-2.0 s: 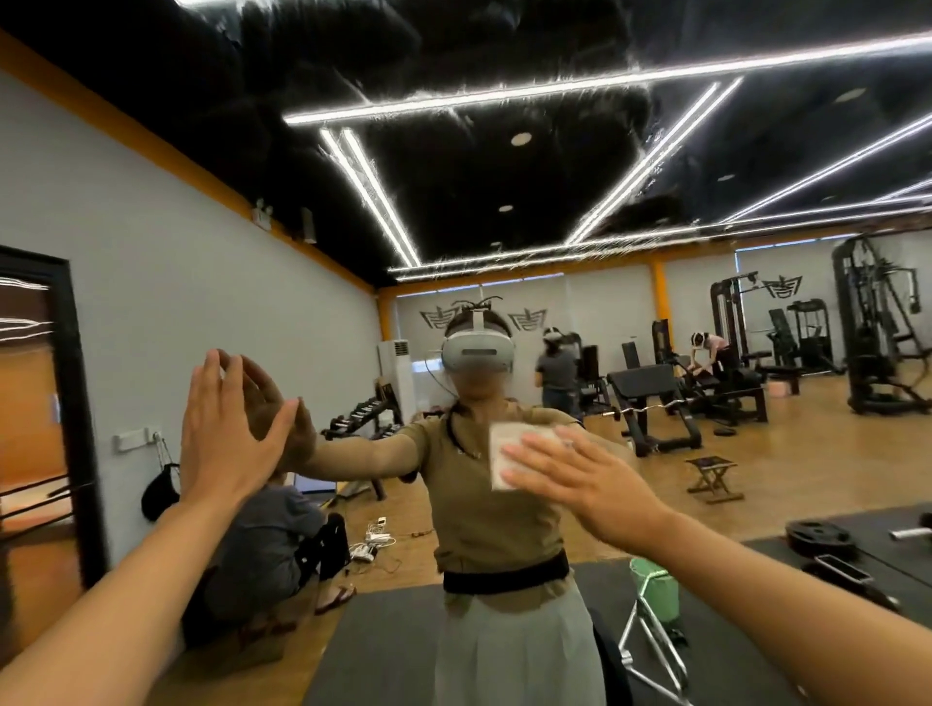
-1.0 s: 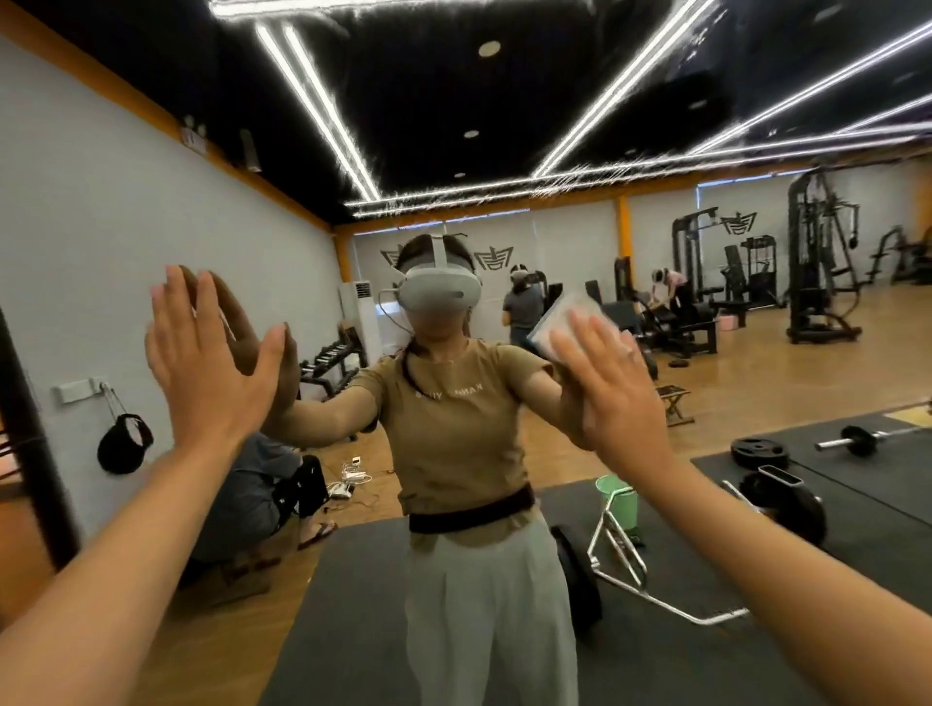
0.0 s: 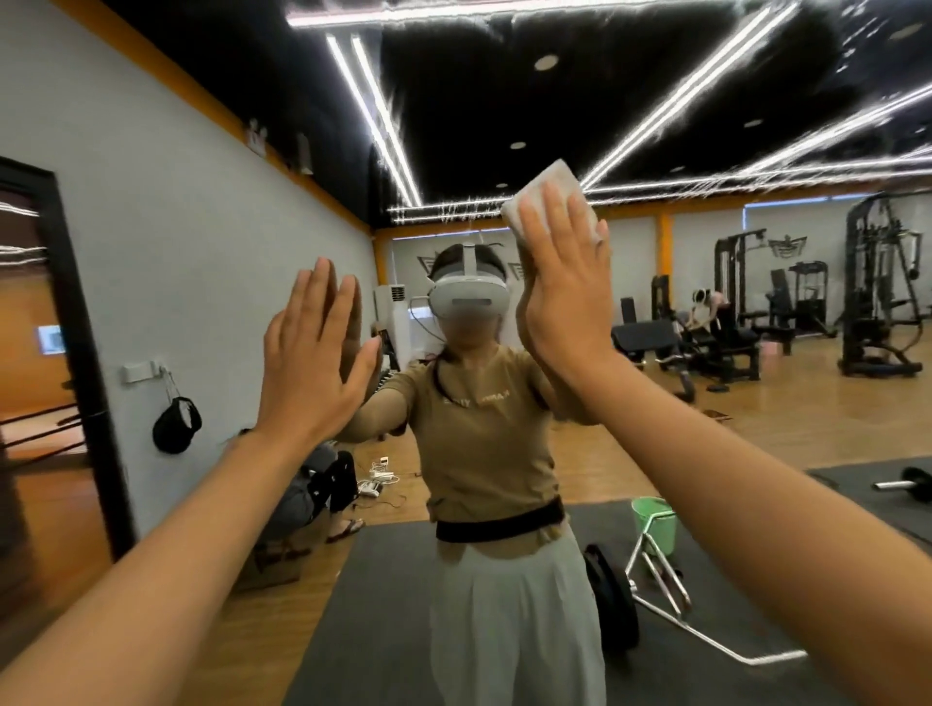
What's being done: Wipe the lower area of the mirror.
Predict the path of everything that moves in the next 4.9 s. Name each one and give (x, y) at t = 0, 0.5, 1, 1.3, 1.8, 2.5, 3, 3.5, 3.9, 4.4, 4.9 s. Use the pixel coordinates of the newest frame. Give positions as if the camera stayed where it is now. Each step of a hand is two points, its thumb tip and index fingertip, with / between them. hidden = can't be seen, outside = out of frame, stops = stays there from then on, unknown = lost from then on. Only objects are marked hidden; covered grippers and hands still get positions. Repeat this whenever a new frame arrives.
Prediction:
folded white wipe: (552, 208) (418, 454) (408, 566) (430, 534) (507, 591) (606, 522) (688, 316) (722, 475) (761, 291) (764, 408) (751, 620)
left hand: (374, 337)/(345, 269) (348, 342)/(343, 278) (356, 343)/(342, 276) (366, 348)/(343, 277) (374, 349)/(344, 276) (386, 343)/(343, 276) (389, 334)/(343, 276) (393, 335)/(346, 277) (394, 327)/(345, 276) (503, 502)/(471, 440) (543, 563)/(507, 502)
right hand: (544, 268)/(534, 196) (466, 463)/(406, 458) (454, 593)/(394, 572) (463, 561)/(415, 536) (542, 612)/(494, 597) (636, 556)/(589, 528) (698, 350)/(677, 313) (713, 519)/(707, 458) (738, 328)/(752, 271) (756, 446)/(758, 389) (771, 657)/(721, 610)

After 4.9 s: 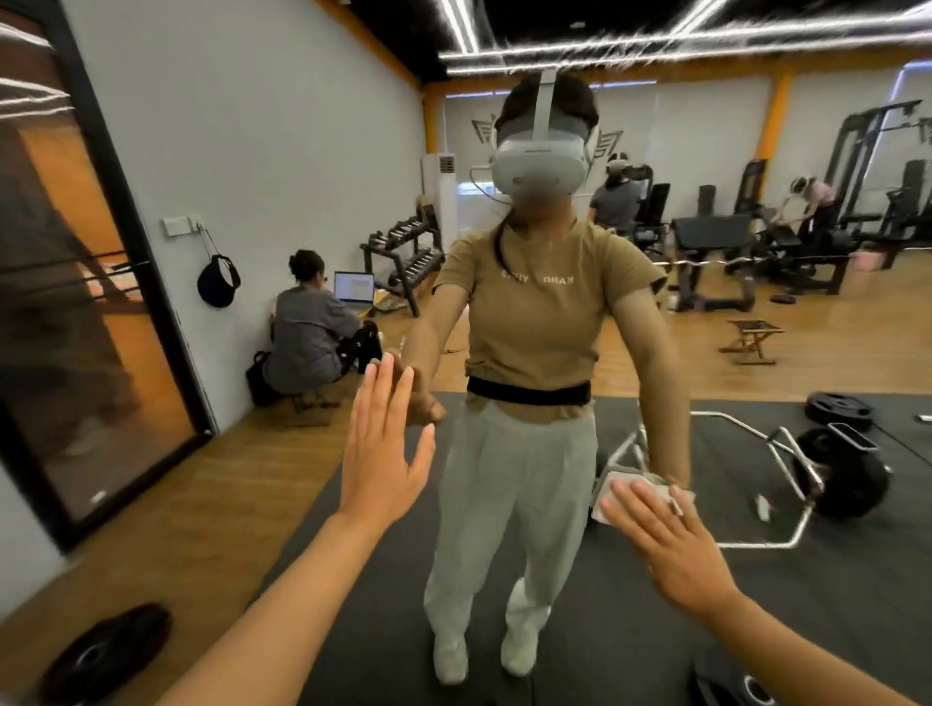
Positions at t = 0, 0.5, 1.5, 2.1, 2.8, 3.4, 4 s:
folded white wipe: (635, 501) (647, 301) (508, 546) (489, 320) (452, 347) (360, 464) (356, 529)
left hand: (430, 422)/(404, 364) (427, 423)/(401, 365) (414, 430)/(399, 367) (377, 422)/(398, 377) (333, 410)/(348, 369) (273, 454)/(267, 404) (262, 453)/(265, 404)
right hand: (647, 534)/(605, 488) (639, 341)/(636, 282) (542, 565)/(485, 544) (494, 355)/(481, 305) (460, 378)/(441, 330) (392, 483)/(339, 452) (393, 553)/(327, 530)

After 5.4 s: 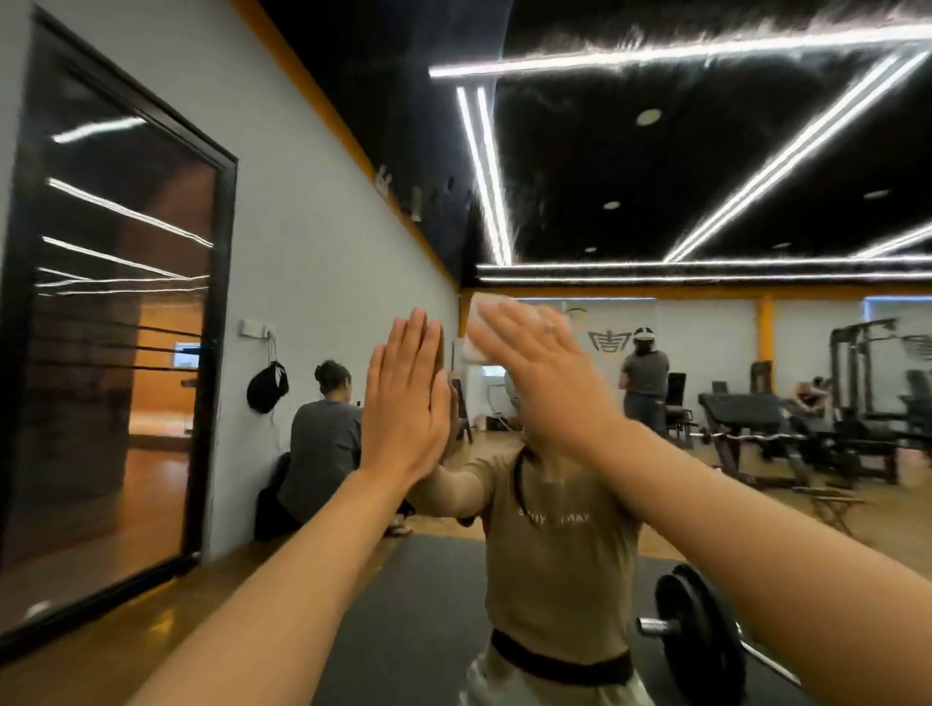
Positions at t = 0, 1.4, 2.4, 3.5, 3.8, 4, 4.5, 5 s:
folded white wipe: (502, 329) (860, 297) outside outside (886, 621) outside (689, 509) (673, 369)
left hand: (442, 369)/(430, 316) (484, 379)/(454, 328) (485, 388)/(455, 338) (482, 389)/(454, 337) (482, 390)/(454, 338) (483, 390)/(455, 335) (484, 392)/(456, 335) (475, 401)/(454, 337)
right hand: (524, 368)/(473, 319) (850, 347)/(842, 276) outside outside (876, 666)/(853, 588) outside/(789, 686) (702, 559)/(667, 487) (676, 415)/(659, 350)

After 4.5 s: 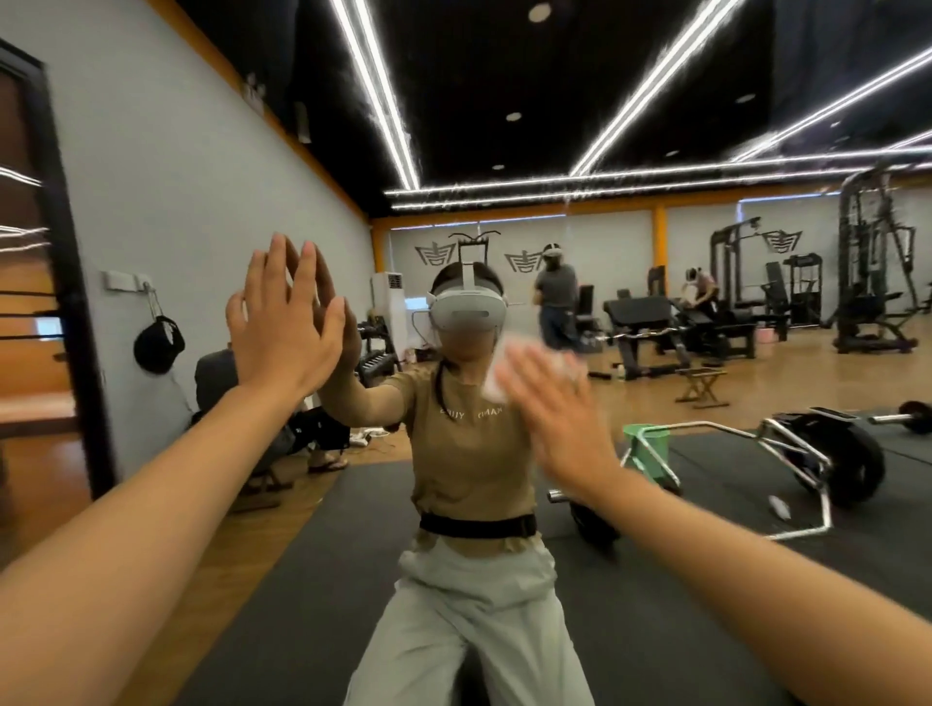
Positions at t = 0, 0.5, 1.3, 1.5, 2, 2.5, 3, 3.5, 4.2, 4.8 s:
folded white wipe: (524, 371) (504, 253) (398, 274) (389, 326) (411, 533) (489, 605) (553, 387) (619, 435) (718, 482) (764, 578)
left hand: (335, 293)/(300, 240) (330, 304)/(299, 243) (309, 323)/(295, 263) (295, 421)/(276, 367) (349, 575)/(322, 518) (368, 563)/(319, 518) (398, 550)/(320, 511) (399, 547)/(324, 509) (403, 555)/(325, 515) (404, 556)/(324, 513)
right hand: (537, 409)/(504, 356) (512, 295)/(489, 236) (430, 301)/(372, 261) (409, 358)/(358, 314) (439, 549)/(387, 525) (525, 620)/(464, 598) (570, 424)/(549, 375) (634, 470)/(608, 418) (701, 502)/(711, 455) (745, 593)/(774, 552)

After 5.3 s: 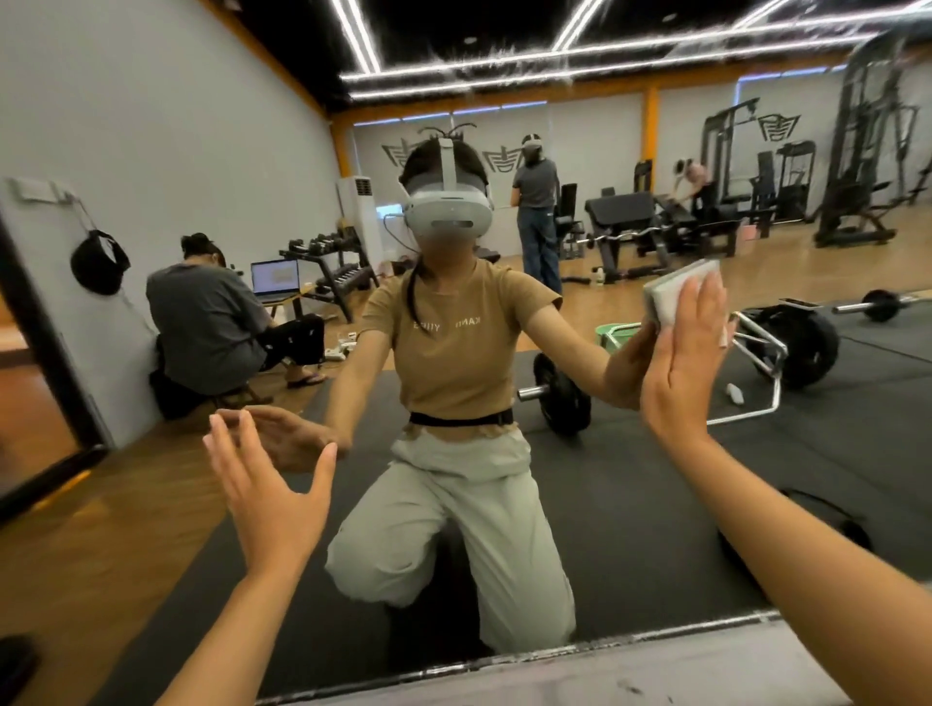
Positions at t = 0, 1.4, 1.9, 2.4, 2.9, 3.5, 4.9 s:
folded white wipe: (687, 301) (521, 358) (466, 615) (397, 405) (340, 395) (391, 641) (463, 648)
left hand: (331, 448)/(242, 410) (327, 443)/(237, 411) (315, 468)/(243, 414) (294, 485)/(246, 425) (261, 502)/(245, 433) (258, 504)/(245, 435) (283, 484)/(240, 438)
right hand: (669, 325)/(697, 280) (529, 391)/(513, 344) (514, 621)/(447, 597) (412, 438)/(380, 399) (358, 421)/(319, 385) (447, 649)/(371, 630) (450, 667)/(475, 624)

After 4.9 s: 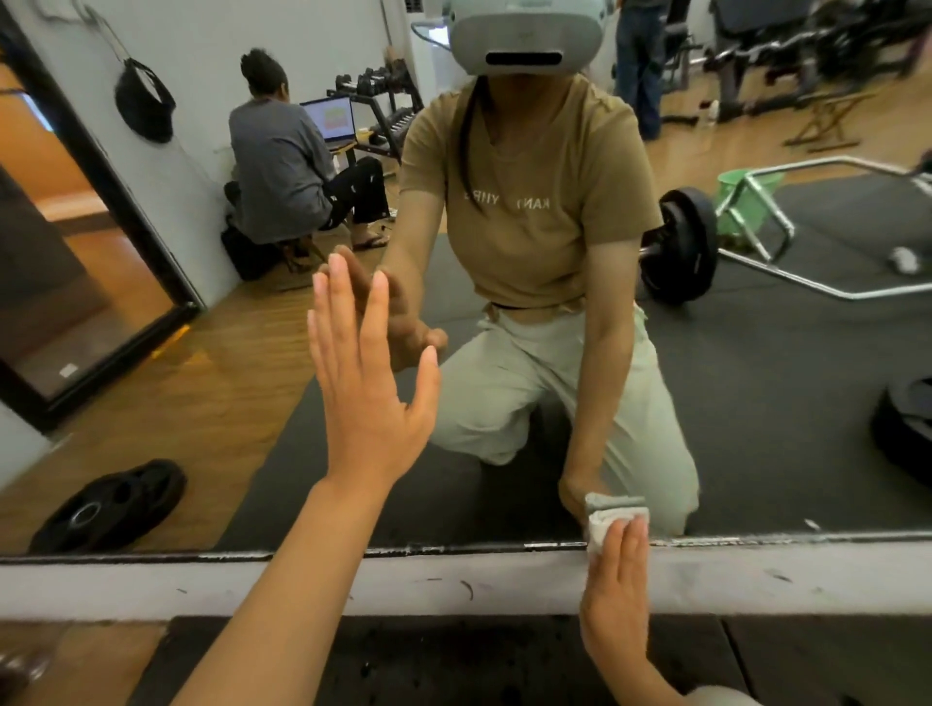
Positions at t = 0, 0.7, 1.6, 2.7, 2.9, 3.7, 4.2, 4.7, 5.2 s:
folded white wipe: (617, 530) (697, 521) (825, 513) outside outside outside outside (852, 188) (819, 173)
left hand: (426, 340)/(366, 275) (464, 321)/(375, 273) (459, 325)/(374, 273) (474, 312)/(378, 266) (490, 297)/(383, 255) (493, 302)/(382, 257) (488, 316)/(385, 259) (488, 342)/(411, 271) (659, 302)/(589, 209)
right hand: (602, 546)/(632, 507) (651, 518)/(743, 514) (795, 504)/(873, 514) outside (896, 336)/outside outside outside (811, 235)/(813, 166) (889, 210)/(817, 157)

